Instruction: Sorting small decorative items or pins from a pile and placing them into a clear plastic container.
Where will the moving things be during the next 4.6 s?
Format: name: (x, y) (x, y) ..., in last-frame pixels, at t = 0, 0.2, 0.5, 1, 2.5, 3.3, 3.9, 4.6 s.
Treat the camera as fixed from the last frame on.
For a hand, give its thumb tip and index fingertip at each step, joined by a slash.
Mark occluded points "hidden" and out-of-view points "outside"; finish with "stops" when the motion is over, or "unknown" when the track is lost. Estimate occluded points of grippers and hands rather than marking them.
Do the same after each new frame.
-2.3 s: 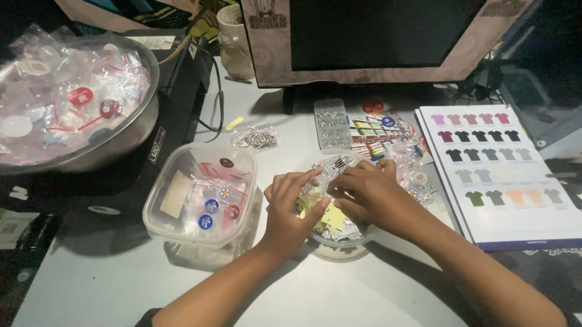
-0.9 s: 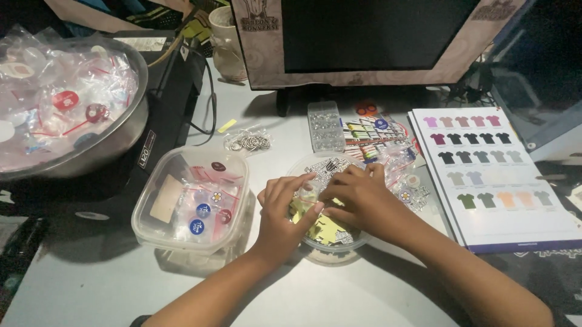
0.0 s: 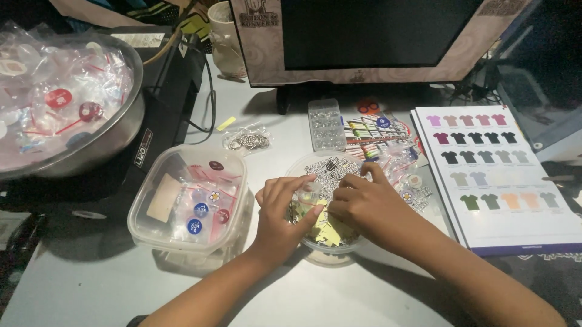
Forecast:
right hand: (339, 215)/(339, 215) (343, 208)/(341, 204) (339, 211)/(327, 202) (339, 211)/(339, 193) (332, 201)/(321, 199) (341, 214)/(343, 206) (343, 185)/(338, 178) (340, 191)/(339, 182)

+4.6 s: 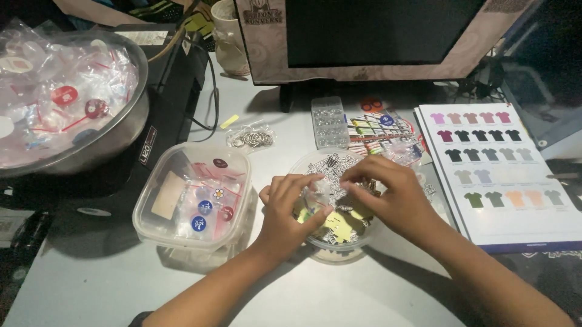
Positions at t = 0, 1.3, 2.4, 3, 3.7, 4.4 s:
small clear zip bag: (316, 197) (301, 194) stops
left hand: (333, 212)/(322, 179) (319, 203)/(309, 170) (319, 200)/(310, 169) (320, 201)/(312, 172) stops
right hand: (344, 188)/(343, 179) (340, 200)/(334, 193) (324, 232)/(324, 227) (331, 231)/(324, 215) (339, 227)/(338, 224) (337, 223)/(336, 220)

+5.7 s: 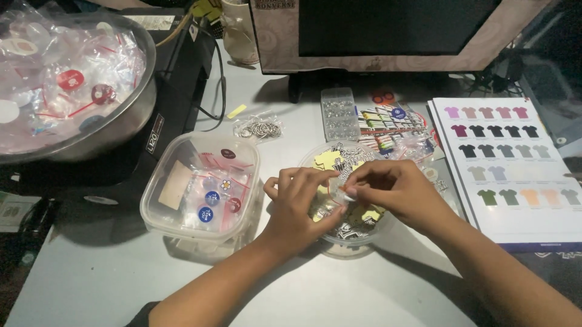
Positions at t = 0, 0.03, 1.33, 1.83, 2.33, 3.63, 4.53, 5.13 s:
small clear zip bag: (331, 193) (331, 194) (333, 194) (334, 193) (331, 192) (301, 174) (304, 176) (305, 177)
light blue bead: (348, 196) (348, 196) (343, 179) (343, 183) hidden hidden hidden hidden
left hand: (345, 211)/(339, 175) (345, 210)/(339, 175) (343, 210)/(338, 175) (344, 209)/(337, 174) (343, 209)/(335, 174) (310, 179)/(309, 156) (314, 182)/(314, 162) (316, 184)/(316, 162)
right hand: (347, 197)/(343, 190) (345, 199)/(342, 192) (349, 186)/(348, 178) (349, 187)/(350, 171) (357, 172)/(356, 171) (366, 168)/(359, 161) (388, 175)/(370, 163) (374, 181)/(360, 181)

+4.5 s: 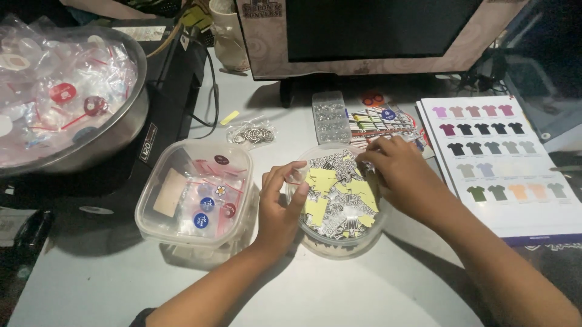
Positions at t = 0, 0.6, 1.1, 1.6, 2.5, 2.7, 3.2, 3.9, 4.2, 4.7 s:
small clear zip bag: (296, 178) (297, 179) (297, 180) (298, 180) (301, 180) (301, 180) (303, 181) (314, 189) (317, 191) (321, 175)
orange bead: hidden hidden hidden hidden hidden hidden (335, 141) (323, 179) (326, 187) (339, 165)
left hand: (304, 183)/(305, 164) (306, 186)/(307, 164) (307, 186)/(308, 166) (309, 186)/(309, 166) (317, 186)/(310, 169) (317, 186)/(310, 169) (320, 188)/(311, 168) (333, 204)/(316, 170) (334, 208)/(322, 170) (311, 192)/(312, 160)
right hand: (378, 174)/(361, 163) (364, 180)/(350, 181) (349, 190)/(342, 191) (346, 186)/(334, 179) (332, 161)/(328, 146) (333, 159)/(330, 148) (338, 143)/(338, 141) (330, 179)/(322, 167) (331, 188)/(324, 171) (344, 164)/(338, 162)

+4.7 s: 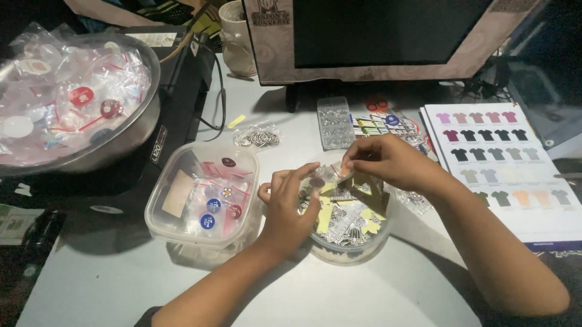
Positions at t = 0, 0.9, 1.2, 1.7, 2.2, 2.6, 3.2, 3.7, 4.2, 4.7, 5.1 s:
small clear zip bag: (326, 179) (325, 185) (323, 187) (319, 193) (320, 180) (311, 184) (314, 192) (311, 192) (310, 196) stops
orange bead: (344, 170) (329, 194) (332, 197) hidden hidden hidden (315, 206) hidden hidden hidden hidden
orange bead: hidden hidden hidden hidden hidden hidden hidden hidden (332, 166) (329, 179) hidden
left hand: (316, 195)/(318, 165) (306, 183)/(313, 165) (317, 190)/(313, 165) (342, 208)/(329, 181) (330, 197)/(325, 176) (320, 192)/(317, 168) (308, 186)/(321, 180) (314, 189)/(317, 176) (335, 205)/(319, 183) (332, 206)/(318, 194) (334, 204)/(318, 192)
right hand: (348, 169)/(343, 166) (337, 161)/(334, 156) (337, 164)/(335, 151) (340, 198)/(343, 162) (369, 169)/(366, 166) (361, 173)/(358, 169) (346, 176)/(342, 173) (349, 162)/(351, 157) (337, 166)/(334, 157) (330, 176)/(327, 168) (337, 162)/(332, 159)

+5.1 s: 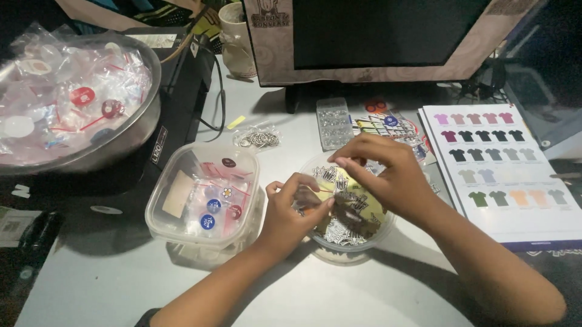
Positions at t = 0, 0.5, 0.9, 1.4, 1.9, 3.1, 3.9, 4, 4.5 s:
red bead: hidden hidden hidden hidden hidden (345, 181) (345, 165) (342, 171) hidden
right hand: (336, 161)/(332, 159) (354, 175)/(348, 168) (350, 184)/(347, 170) (357, 197)/(345, 182) (377, 226)/(350, 184) (349, 183)/(346, 175) (346, 169)/(340, 165) (343, 173)/(338, 165) (331, 180)/(333, 179)

